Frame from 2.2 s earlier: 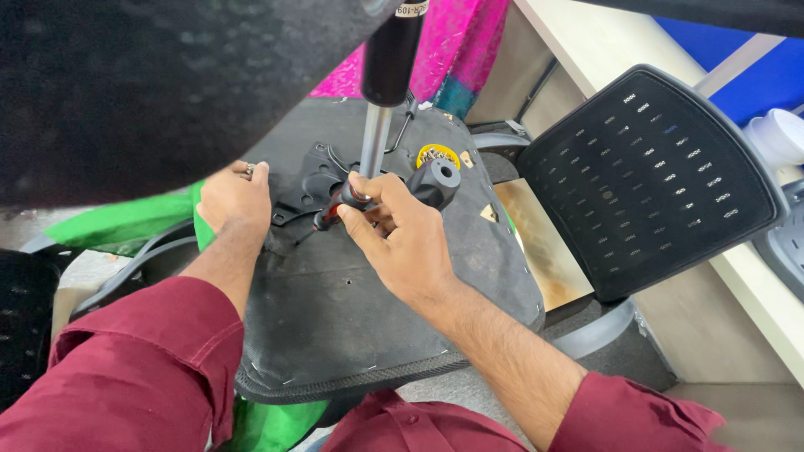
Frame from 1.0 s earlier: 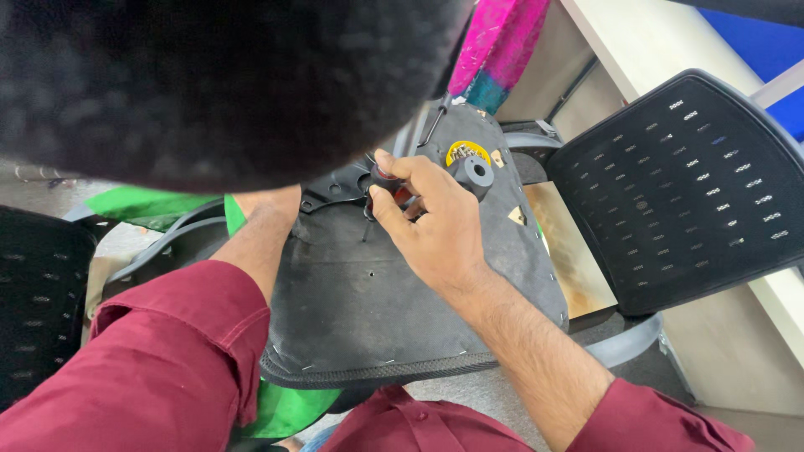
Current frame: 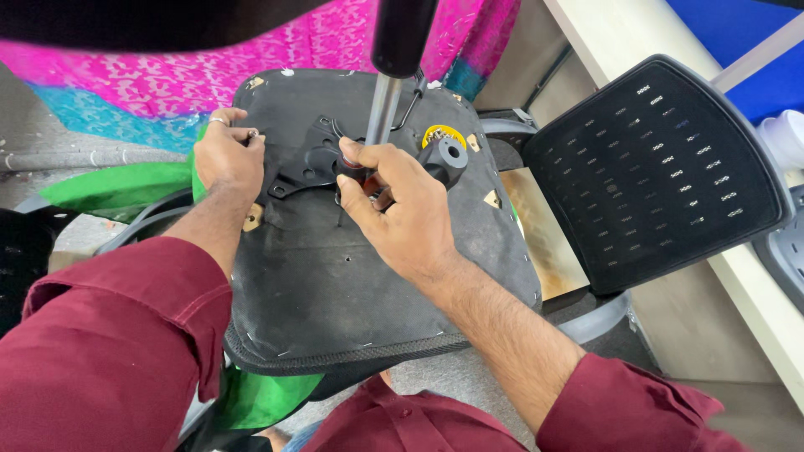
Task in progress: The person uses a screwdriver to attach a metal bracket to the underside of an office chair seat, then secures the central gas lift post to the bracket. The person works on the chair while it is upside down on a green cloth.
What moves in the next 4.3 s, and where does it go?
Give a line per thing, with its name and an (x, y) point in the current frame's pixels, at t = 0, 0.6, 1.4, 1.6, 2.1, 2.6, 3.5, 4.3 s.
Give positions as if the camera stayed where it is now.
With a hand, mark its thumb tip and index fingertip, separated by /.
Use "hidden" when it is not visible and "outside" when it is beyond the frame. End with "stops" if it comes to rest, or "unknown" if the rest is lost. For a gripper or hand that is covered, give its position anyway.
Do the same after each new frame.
left hand: (259, 141)/(242, 118) (264, 136)/(245, 116) (263, 138)/(247, 114) (272, 139)/(238, 118) (267, 134)/(240, 109) (268, 136)/(247, 114) (258, 138)/(251, 113) (268, 139)/(254, 139)

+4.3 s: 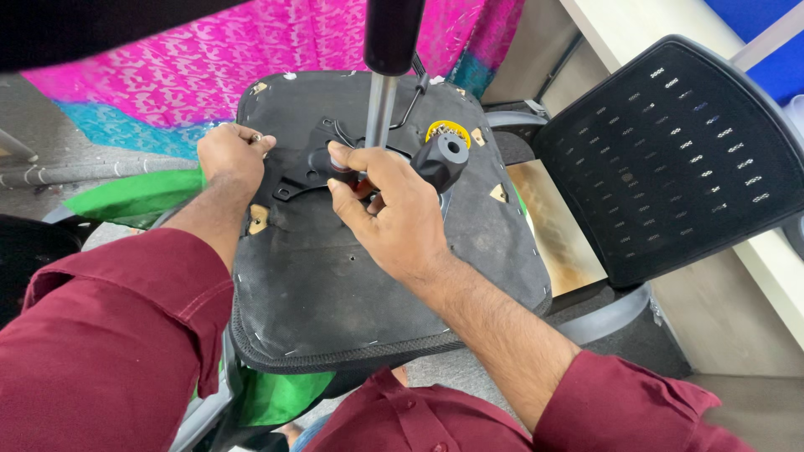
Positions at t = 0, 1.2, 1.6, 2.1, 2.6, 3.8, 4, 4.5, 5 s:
black and red screwdriver: (342, 178) (340, 184) (368, 193) (457, 199) (470, 208) (486, 132) (519, 133) (376, 247) (196, 326)
small silver screw: (258, 137) (251, 127) (310, 187) (399, 217) (420, 214) hidden hidden hidden hidden
left hand: (271, 143)/(257, 144) (265, 129)/(248, 133) (321, 187)/(318, 186) (397, 226)/(399, 212) (425, 222)/(423, 215) (372, 271)/(370, 269) (369, 278)/(365, 273) (287, 309)/(289, 298) (131, 345)/(145, 309)
right hand: (333, 191)/(337, 155) (330, 199)/(334, 162) (350, 204)/(373, 160) (421, 197)/(431, 190) (430, 214)/(430, 209) (460, 130)/(467, 135) (495, 110)/(502, 118) (354, 237)/(362, 212) (178, 299)/(202, 277)

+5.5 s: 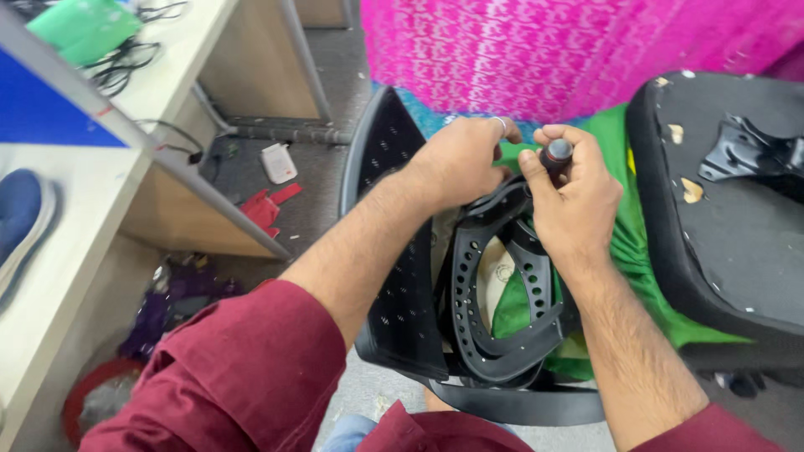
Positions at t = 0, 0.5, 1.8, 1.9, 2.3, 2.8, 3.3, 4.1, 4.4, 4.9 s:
black and red screwdriver: (551, 166) (474, 132) (521, 44) (544, 35) (588, 15) (608, 18) (620, 17) outside outside outside
left hand: (504, 171)/(515, 138) (441, 142)/(457, 125) (487, 79)/(501, 74) (492, 72)/(506, 69) (515, 56)/(528, 57) (538, 63)/(556, 66) (568, 78)/(583, 81) (574, 85)/(585, 88) stops
right hand: (526, 153)/(548, 133) (454, 119)/(479, 103) (533, 22)/(553, 31) (557, 15)/(576, 28) (586, 11)/(619, 6) (611, 9)/(644, 8) (621, 8)/(654, 12) outside outside outside

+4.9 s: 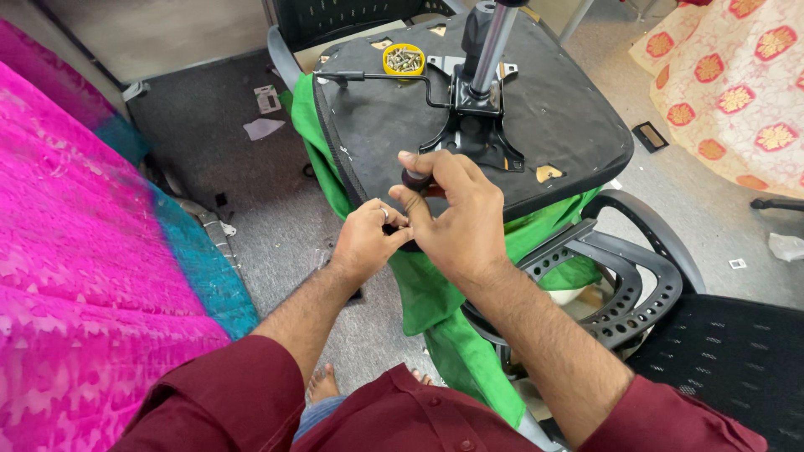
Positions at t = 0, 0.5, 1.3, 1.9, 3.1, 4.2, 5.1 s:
left hand: (413, 234)/(404, 227) (415, 235)/(403, 231) (409, 225)/(408, 218) (401, 225)/(401, 224) (403, 229)/(402, 227) (403, 222)/(405, 216) (406, 220)/(406, 209)
right hand: (397, 189)/(406, 160) (424, 185)/(423, 158) (427, 185)/(433, 165) (410, 187)/(417, 167) (408, 192)/(410, 165) (406, 190)/(408, 159) (406, 180)/(404, 156)

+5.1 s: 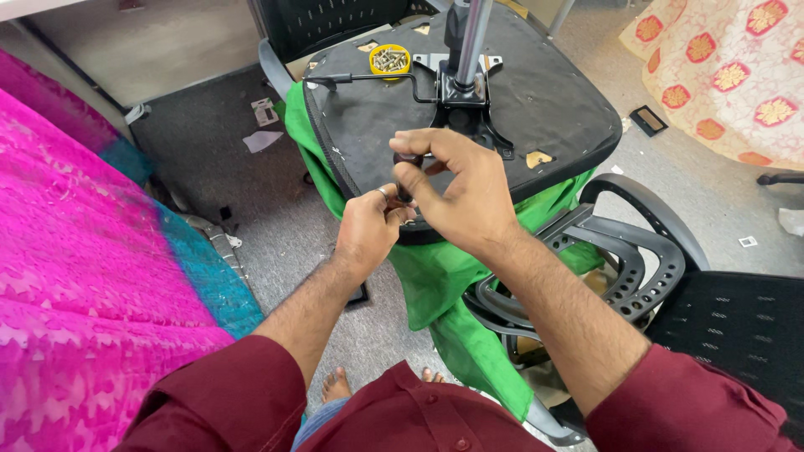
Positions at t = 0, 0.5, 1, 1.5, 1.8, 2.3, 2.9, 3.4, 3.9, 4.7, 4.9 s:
left hand: (408, 209)/(409, 198) (409, 206)/(409, 200) (418, 213)/(400, 206) (411, 209)/(403, 207) (415, 216)/(399, 207) (411, 214)/(402, 203) (424, 191)/(409, 179) (419, 195)/(403, 188) (425, 199)/(400, 188) (425, 200)/(403, 186) (425, 198)/(407, 181)
right hand: (404, 171)/(401, 145) (407, 163)/(408, 136) (416, 162)/(416, 142) (410, 160)/(405, 135) (416, 158)/(418, 124) (410, 161)/(405, 127) (405, 161)/(414, 136) (398, 168)/(401, 144) (398, 167)/(413, 147) (408, 166)/(415, 148) (415, 168)/(413, 140)

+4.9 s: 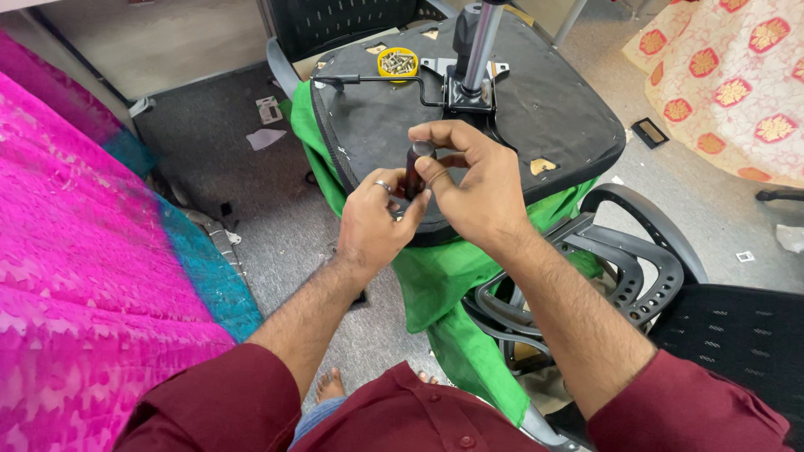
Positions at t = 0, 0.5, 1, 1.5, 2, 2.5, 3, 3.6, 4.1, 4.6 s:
right hand: (422, 165)/(420, 138) (410, 157)/(420, 135) (414, 160)/(420, 141) (416, 154)/(422, 139) (419, 160)/(419, 143) (422, 160)/(415, 137) (408, 166)/(415, 137) stops

